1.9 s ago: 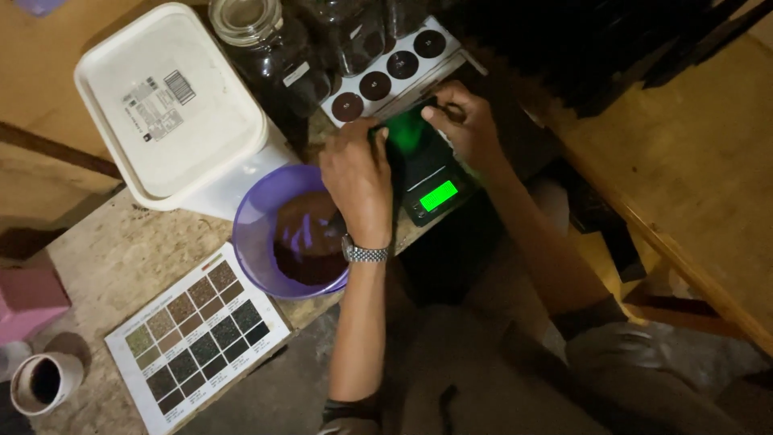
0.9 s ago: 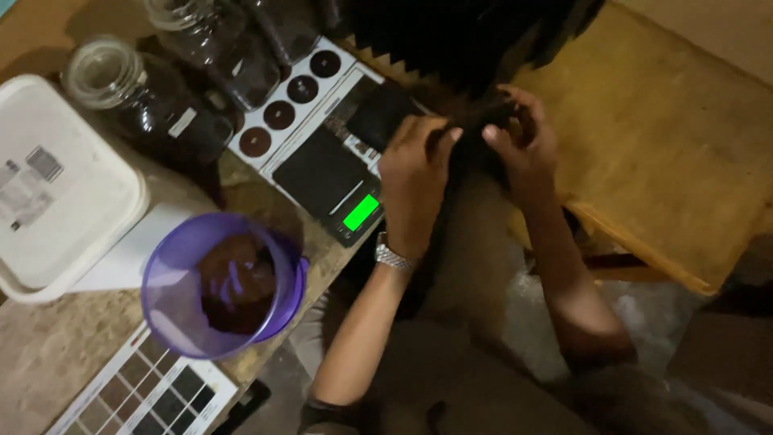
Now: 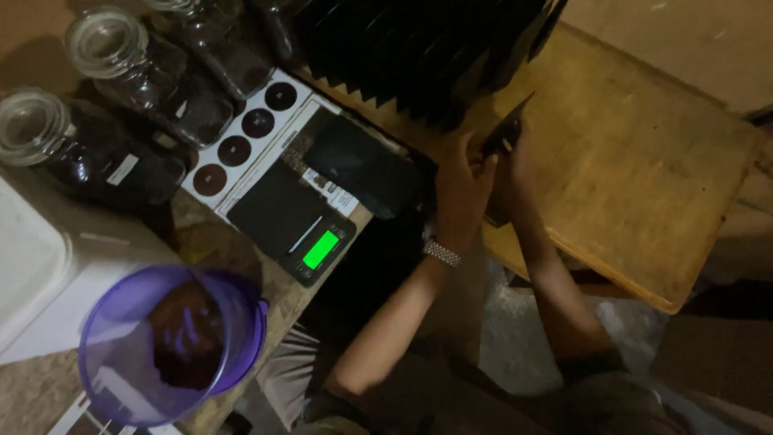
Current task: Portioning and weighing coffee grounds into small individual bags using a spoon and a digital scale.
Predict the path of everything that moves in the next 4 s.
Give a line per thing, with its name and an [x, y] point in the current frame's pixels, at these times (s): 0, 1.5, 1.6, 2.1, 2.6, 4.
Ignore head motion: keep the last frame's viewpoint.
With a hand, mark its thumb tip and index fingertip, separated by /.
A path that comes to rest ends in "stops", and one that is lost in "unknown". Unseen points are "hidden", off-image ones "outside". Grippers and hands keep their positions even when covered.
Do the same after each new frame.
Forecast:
black coffee pouch: [505, 133] [485, 103] [485, 103] hidden hidden hidden
black coffee pouch: [362, 163] [362, 163] [362, 163] [335, 166] [292, 187] [231, 200]
left hand: [493, 156]/[475, 132] [376, 191]/[371, 172] [348, 196]/[342, 177] [295, 220]/[280, 202] [325, 224]/[329, 228] [285, 239]/[273, 230]
right hand: [477, 158]/[529, 112] [461, 136]/[493, 118] [462, 138]/[483, 134] [362, 210]/[383, 146] [311, 235]/[339, 162] [301, 211]/[298, 206]

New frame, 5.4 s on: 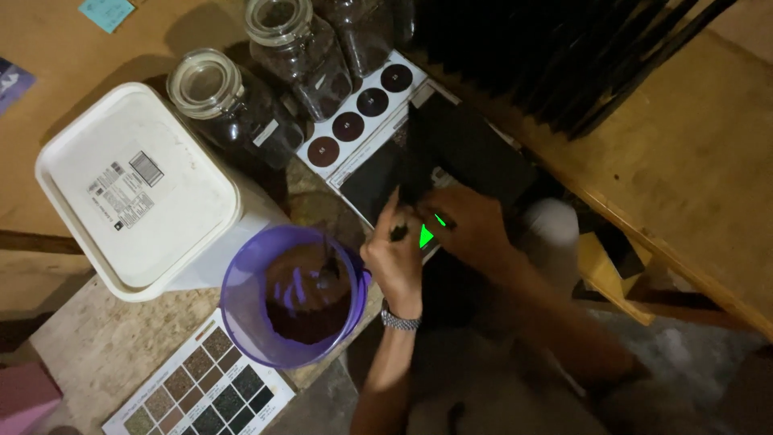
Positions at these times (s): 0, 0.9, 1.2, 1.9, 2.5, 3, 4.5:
black coffee pouch: [411, 193] [382, 181] [383, 189] [394, 195] [436, 192] [427, 216] [268, 293]
left hand: [409, 215]/[399, 189] [388, 186]/[374, 183] [391, 189]/[368, 194] [385, 193]/[382, 190] [374, 229]/[371, 213] [373, 252]/[358, 229] [228, 326]/[227, 322]
right hand: [419, 209]/[423, 204] [416, 205]/[414, 196] [430, 191]/[435, 196] [418, 204]/[421, 201] [490, 148]/[496, 152] [475, 160]/[486, 161] [341, 228]/[363, 242]

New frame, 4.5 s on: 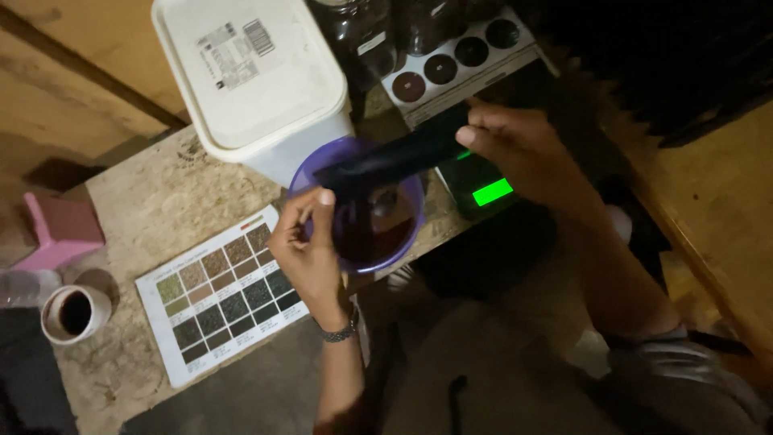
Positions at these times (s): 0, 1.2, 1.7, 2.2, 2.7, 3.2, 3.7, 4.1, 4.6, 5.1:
black coffee pouch: [396, 160] [266, 204] [251, 202] [262, 207] [284, 207] [291, 206] [268, 217] [240, 240] [262, 221] [274, 215]
metal spoon: [384, 197] [379, 200] [355, 185] [375, 172] [377, 174] [400, 200] [391, 208] [385, 195] [400, 183] [401, 169]
left hand: [329, 192]/[328, 189] [340, 208]/[219, 212] [324, 205]/[207, 216] [337, 202]/[204, 224] [349, 207]/[225, 226] [352, 209]/[236, 220] [335, 212]/[227, 231] [328, 243]/[248, 255] [277, 224]/[288, 231] [300, 220]/[284, 191]
right hand: [463, 132]/[478, 153] [360, 188]/[380, 193] [339, 155]/[355, 167] [392, 159]/[394, 166] [373, 179]/[377, 170] [390, 191]/[399, 201] [391, 211]/[396, 212] [380, 198]/[390, 200] [404, 185]/[404, 180] [409, 169]/[405, 160]

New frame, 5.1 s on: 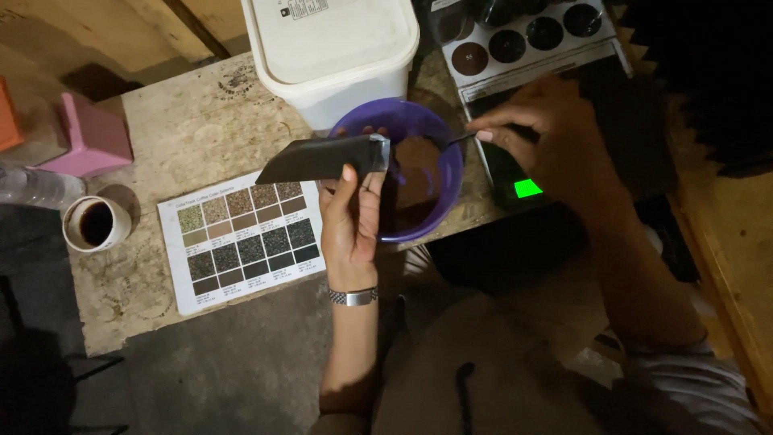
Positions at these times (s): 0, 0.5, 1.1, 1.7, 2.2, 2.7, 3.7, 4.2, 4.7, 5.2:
black coffee pouch: [324, 158] [321, 158] [325, 160] [294, 164] [284, 164] stops
metal spoon: [449, 141] [417, 145] [396, 148] [431, 132] [398, 154] [381, 164] [408, 127] [406, 135] [406, 143] [406, 186]
left hand: [351, 169]/[337, 136] [350, 169]/[345, 149] [341, 168]/[345, 170] [311, 171]/[310, 136] [294, 176]/[303, 131] stops
right hand: [476, 137]/[475, 126] [441, 142]/[436, 130] [408, 143]/[405, 145] [466, 140]/[461, 130] [406, 152]/[411, 153] [376, 179]/[389, 170] [425, 145]/[433, 146] [432, 140]/[429, 153] [408, 140]/[417, 148] [418, 167]/[427, 183]

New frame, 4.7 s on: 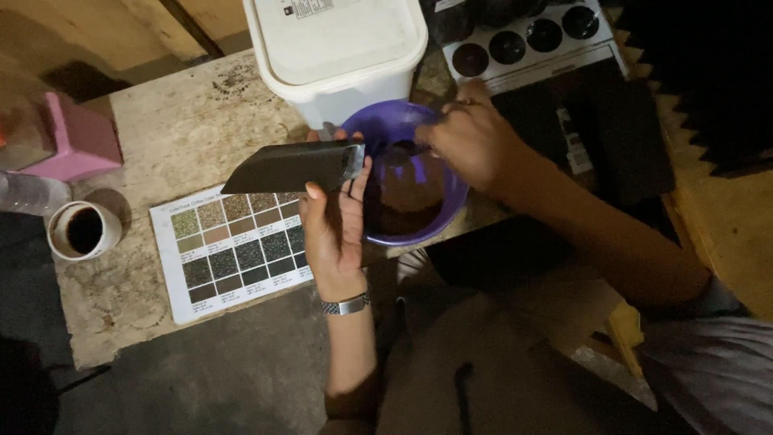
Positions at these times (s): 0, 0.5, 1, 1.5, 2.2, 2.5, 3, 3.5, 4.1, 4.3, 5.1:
black coffee pouch: [295, 168] [295, 166] [295, 167] [309, 170] [333, 170] [338, 172] [338, 171] [309, 170] stops
metal spoon: [417, 147] [414, 190] [419, 193] [442, 159] [451, 137] [434, 146] [418, 147] [425, 161] [422, 196] [431, 181] [447, 166]
left hand: [312, 188]/[317, 136] [312, 186]/[312, 136] [319, 180]/[313, 135] [346, 182]/[316, 136] [384, 184]/[347, 134] [389, 186]/[356, 133] [372, 182]/[334, 138] [338, 179]/[315, 141] [341, 180]/[319, 138] [333, 180]/[321, 140] [343, 178]/[333, 141]
right hand: [419, 144]/[428, 153] [426, 171]/[436, 188] [433, 174]/[429, 187] [467, 158]/[461, 152] [482, 130]/[478, 127] [453, 146]/[454, 137] [418, 152]/[434, 151] [459, 148]/[450, 145] [445, 181]/[441, 195] [461, 161]/[444, 175] [482, 159]/[467, 157]

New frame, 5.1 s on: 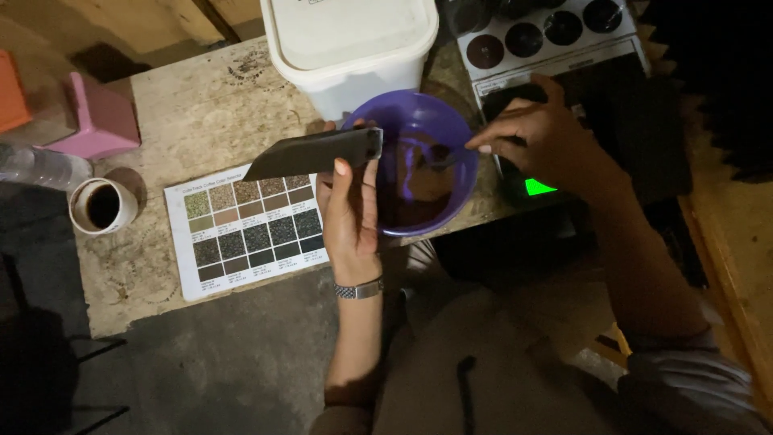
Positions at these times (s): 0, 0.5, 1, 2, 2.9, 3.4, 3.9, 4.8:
black coffee pouch: [314, 153] [321, 151] [351, 155] [386, 155] [413, 135] [410, 151] [572, 82] [577, 107]
metal spoon: [449, 156] [465, 138] [454, 137] [469, 143] [415, 180] [415, 188] [418, 172] [447, 169]
left hand: [341, 162]/[335, 126] [357, 160]/[338, 125] [389, 166]/[366, 138] [361, 174]/[395, 119] [382, 172]/[329, 164] [390, 178]/[334, 142] [395, 167]/[342, 135] [428, 157]/[375, 125]
right hand: [484, 150]/[469, 148] [497, 133]/[485, 130] [483, 132]/[474, 131] [489, 145]/[479, 138] [455, 115]/[462, 108] [442, 128]/[447, 121] [658, 51]/[671, 48] [636, 88]/[641, 77]

